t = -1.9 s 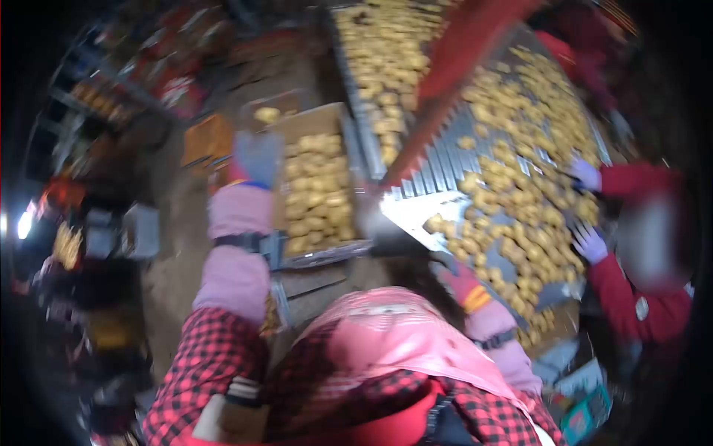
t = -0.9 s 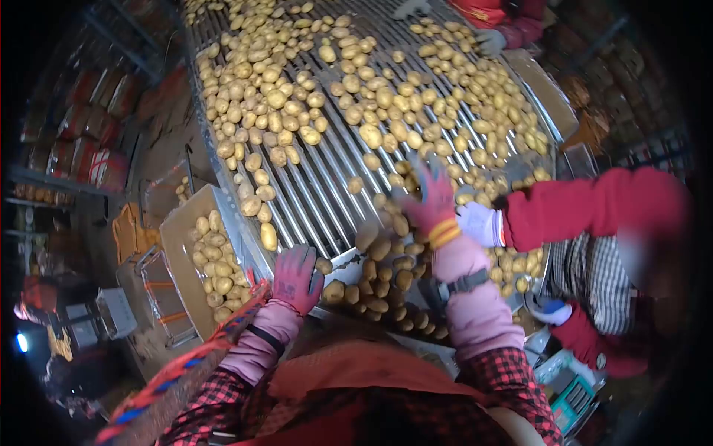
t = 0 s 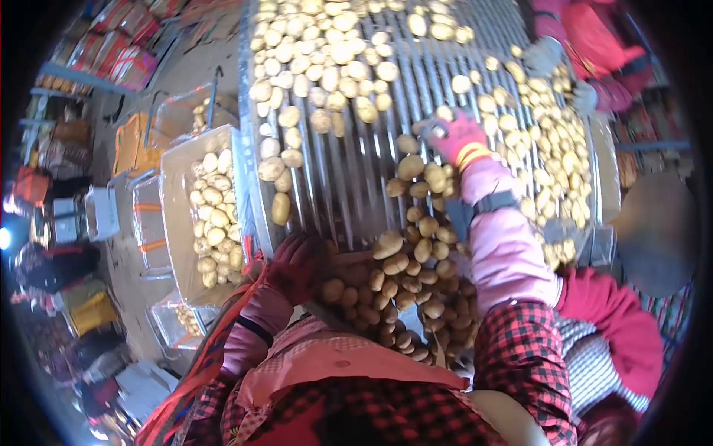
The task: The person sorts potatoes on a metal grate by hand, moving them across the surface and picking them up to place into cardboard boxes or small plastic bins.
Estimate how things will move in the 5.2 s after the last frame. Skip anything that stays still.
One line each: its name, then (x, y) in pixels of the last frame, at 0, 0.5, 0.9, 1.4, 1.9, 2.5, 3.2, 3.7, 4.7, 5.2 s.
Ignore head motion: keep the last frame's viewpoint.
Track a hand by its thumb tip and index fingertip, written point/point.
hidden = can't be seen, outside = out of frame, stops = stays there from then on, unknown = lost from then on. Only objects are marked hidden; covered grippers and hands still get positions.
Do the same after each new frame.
large oval yellow potato: hidden hidden hidden hidden (366, 101) (366, 101) (320, 100) (320, 136) (266, 390) (149, 330)
small yellow potato: hidden hidden hidden hidden hidden hidden hidden hidden (348, 365) (225, 337)
left hand: (321, 274)/(324, 246) (324, 272)/(321, 246) (315, 276)/(309, 249) (319, 274)/(317, 242) (318, 277)/(320, 244) (327, 266)/(327, 236) (324, 252)/(324, 223) (325, 271)/(327, 243) (246, 411)/(283, 373) (134, 321)/(153, 309)
right hand: (426, 135)/(436, 117) (396, 241)/(417, 200) (267, 50)/(275, 21) (264, 69)/(270, 51) (378, 236)/(371, 199) (268, 173)/(262, 139) (305, 118)/(311, 100) (324, 148)/(310, 129) (362, 376)/(356, 348) (221, 329)/(217, 321)

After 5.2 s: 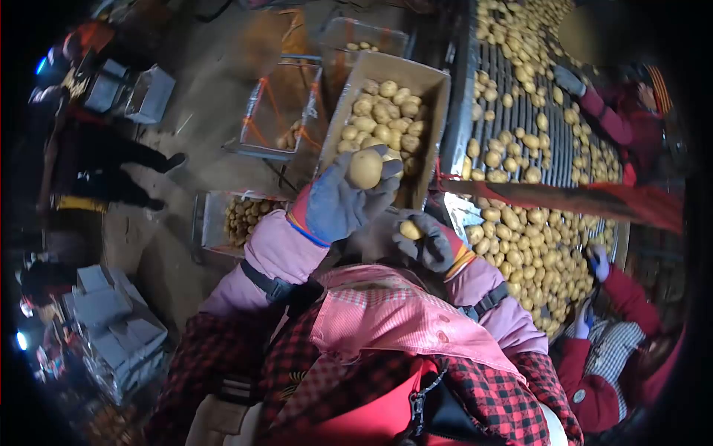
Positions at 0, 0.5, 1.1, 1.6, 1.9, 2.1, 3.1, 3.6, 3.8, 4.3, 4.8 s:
large oval yellow potato: (365, 168) (298, 203) (292, 54) hidden hidden hidden hidden hidden hidden hidden hidden
large oval yellow potato: hidden hidden hidden hidden (511, 286) (511, 286) (547, 258) (559, 285) (548, 302) (504, 301) (423, 237)
left hand: (341, 147)/(383, 150) (294, 188)/(316, 191) (283, 75)/(297, 69) (411, 232)/(423, 234) (471, 249)/(474, 240) (502, 228)/(509, 205) (479, 261)/(498, 242) (484, 268)/(505, 248) (497, 286)/(519, 269) (499, 323)/(521, 272) (435, 263)/(443, 221)
right hand: (420, 217)/(403, 212) (417, 169)/(394, 166) (470, 248)/(455, 242) (485, 281)/(470, 274) (476, 316)/(475, 303) (465, 332)/(469, 320) (547, 266)/(557, 265) (572, 298)/(563, 276) (571, 320)/(564, 291) (510, 305)/(529, 291) (508, 289)/(485, 269)

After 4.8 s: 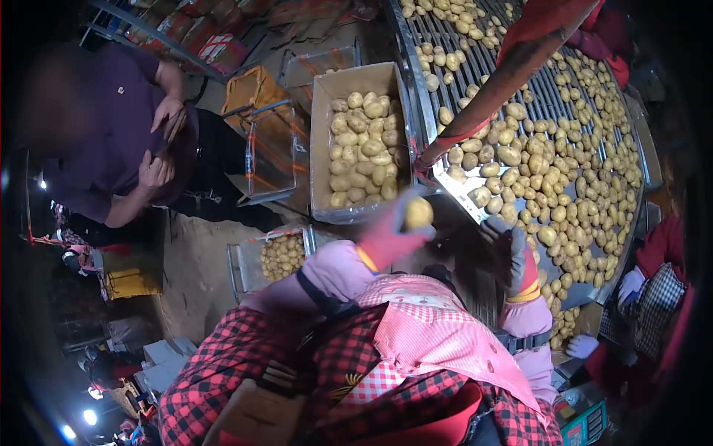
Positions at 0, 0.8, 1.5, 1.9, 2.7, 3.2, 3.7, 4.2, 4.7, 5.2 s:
long yellow potato: hidden hidden hidden (550, 164) (466, 204) hidden hidden hidden hidden hidden
small yellow potato: hidden hidden hidden hidden hidden hidden hidden hidden (540, 300) (564, 356)
left hand: (427, 232)/(420, 189) (528, 232)/(545, 219) (498, 203)/(500, 171) (517, 192)/(515, 183) (473, 184)/(493, 199) (344, 148)/(351, 153) (468, 191)/(471, 198) (452, 192)/(456, 199) (495, 191)/(494, 178) (513, 180)/(514, 169)
right hand: (520, 232)/(491, 222) (512, 292)/(510, 282) (595, 162)/(602, 154) (542, 169)/(542, 164) (488, 246)/(500, 223) (501, 302)/(506, 294) (549, 198)/(550, 184) (515, 190)/(519, 181) (541, 294)/(536, 290) (557, 354)/(558, 346)

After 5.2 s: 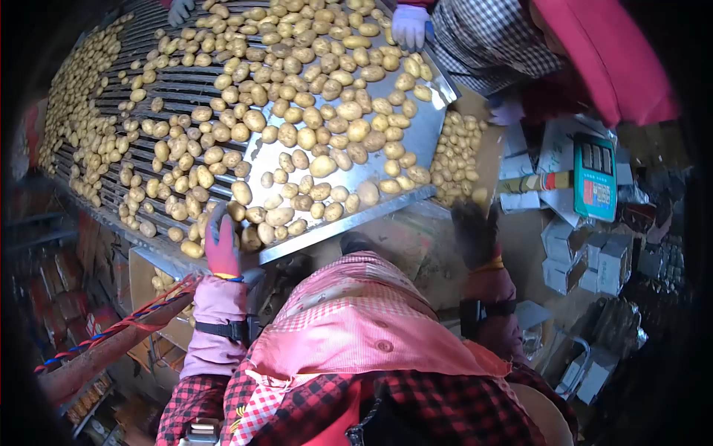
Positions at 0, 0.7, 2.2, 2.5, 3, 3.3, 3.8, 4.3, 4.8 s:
oval yellow potato: (323, 166) (306, 188) hidden hidden hidden hidden hidden hidden hidden
left hand: (228, 220)/(223, 205) (224, 232)/(202, 219) (223, 232)/(207, 221) (223, 233)/(207, 223) (223, 232)/(209, 222) (223, 234)/(209, 223) (224, 232)/(207, 221) (219, 231)/(202, 221) (218, 233)/(200, 224)
right hand: (469, 206)/(462, 197) (327, 227)/(308, 204) (441, 139)/(452, 122) (372, 127)/(378, 113) (394, 96)/(398, 88) (386, 105)/(392, 92) (360, 117)/(371, 85) (301, 143)/(284, 121) (260, 199)/(238, 185)

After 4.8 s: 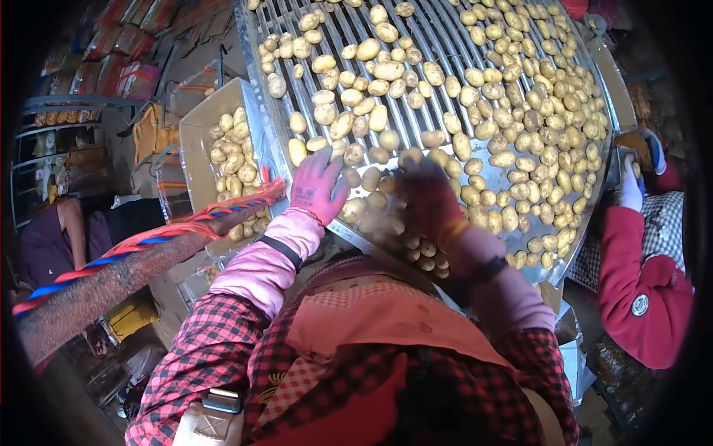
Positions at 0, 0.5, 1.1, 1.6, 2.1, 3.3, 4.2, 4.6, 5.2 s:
left hand: (344, 184)/(340, 159) (343, 186)/(339, 161) (347, 190)/(340, 161) (349, 190)/(345, 163) (349, 189)/(346, 158) (348, 192)/(345, 164) (490, 302)/(536, 251) unknown
right hand: (403, 204)/(402, 172) (376, 152)/(389, 127) (395, 233)/(417, 199) (408, 220)/(424, 186) (440, 178)/(449, 151) (549, 314)/(558, 316) (447, 322)/(459, 311) (429, 324)/(441, 310) (420, 324)/(429, 312)

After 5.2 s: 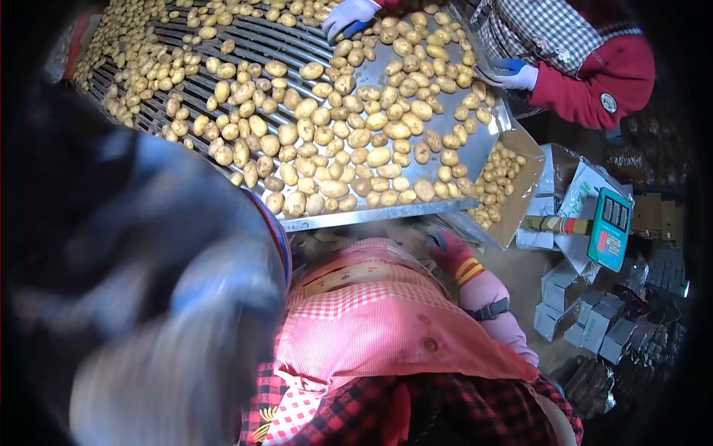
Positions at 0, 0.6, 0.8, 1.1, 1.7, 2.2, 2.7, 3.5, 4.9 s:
right hand: (425, 247)/(426, 234) (374, 132)/(371, 103) (332, 124)/(316, 104) (334, 112)/(325, 97) (498, 160)/(501, 149) (348, 147)/(333, 135) (321, 162)/(314, 148) (524, 177)/(523, 172) (476, 145)/(489, 127)

